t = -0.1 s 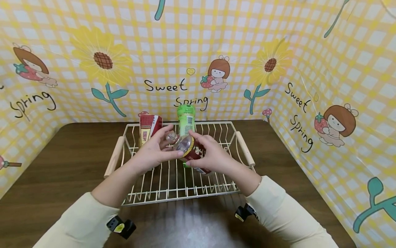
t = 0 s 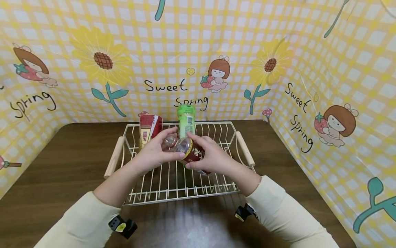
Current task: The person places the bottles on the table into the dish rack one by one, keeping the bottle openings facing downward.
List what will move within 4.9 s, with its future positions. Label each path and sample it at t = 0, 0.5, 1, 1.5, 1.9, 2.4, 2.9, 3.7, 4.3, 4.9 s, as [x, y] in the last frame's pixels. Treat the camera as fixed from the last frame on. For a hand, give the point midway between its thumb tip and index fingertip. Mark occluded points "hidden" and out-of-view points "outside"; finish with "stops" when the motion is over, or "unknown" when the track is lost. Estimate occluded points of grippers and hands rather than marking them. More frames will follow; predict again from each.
clear plastic bottle with dark red label: [191, 149] [189, 156] [186, 155] [180, 145] [177, 133] [181, 132] [185, 135] [197, 133] [215, 128] [217, 133]
left hand: [175, 141] [177, 151] [173, 151] [161, 142] [157, 135] [165, 137] [175, 144] [163, 141] [108, 139] [117, 146]
right hand: [180, 148] [178, 154] [178, 151] [188, 140] [192, 142] [189, 138] [187, 135] [198, 131] [215, 125] [215, 130]

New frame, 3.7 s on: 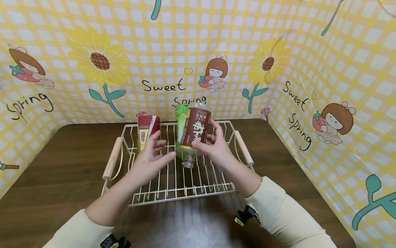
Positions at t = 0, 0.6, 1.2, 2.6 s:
clear plastic bottle with dark red label: [196, 132] [213, 128] [216, 132] [214, 137]
left hand: [161, 141] [106, 140] [115, 147] [115, 146]
right hand: [196, 130] [213, 125] [214, 129] [211, 134]

